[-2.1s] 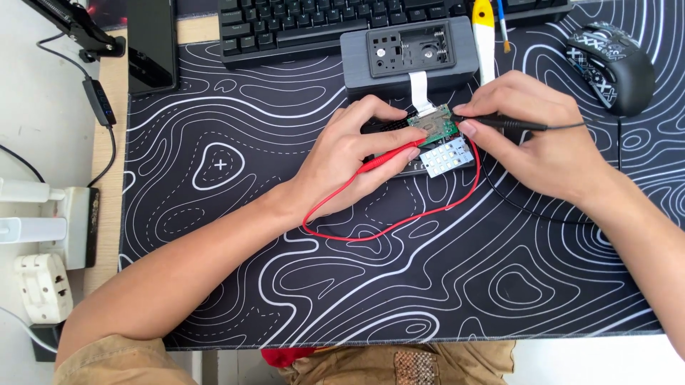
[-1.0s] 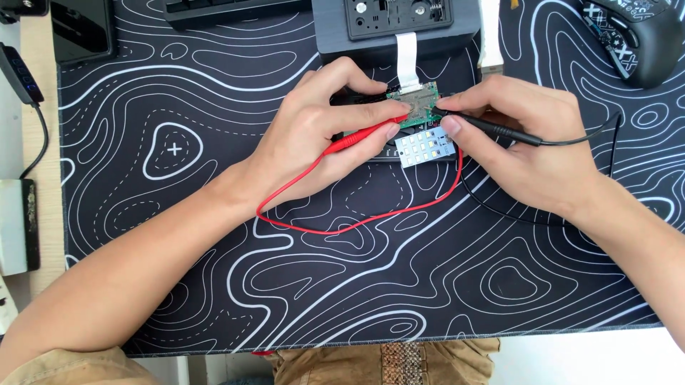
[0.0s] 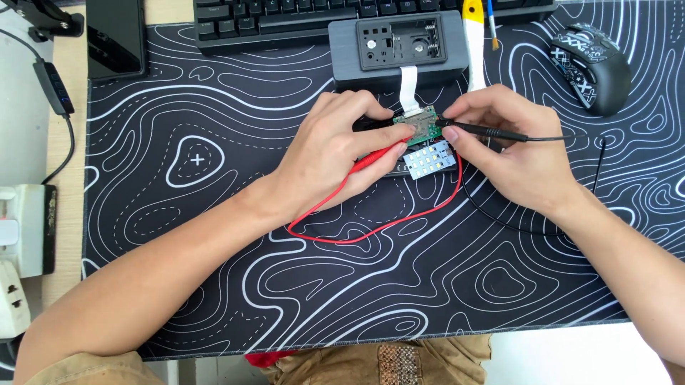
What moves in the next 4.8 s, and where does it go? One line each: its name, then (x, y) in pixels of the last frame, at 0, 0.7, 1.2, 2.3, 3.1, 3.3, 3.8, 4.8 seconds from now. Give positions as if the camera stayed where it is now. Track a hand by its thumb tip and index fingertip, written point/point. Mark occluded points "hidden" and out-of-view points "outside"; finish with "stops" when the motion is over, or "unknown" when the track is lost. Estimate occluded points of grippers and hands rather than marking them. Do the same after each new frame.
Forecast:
red multimeter probe: (375, 157) (372, 153) (370, 146) (371, 147) (366, 143) stops
right hand: (447, 133)/(446, 114) (455, 127)/(451, 112) (442, 142)/(438, 127) stops

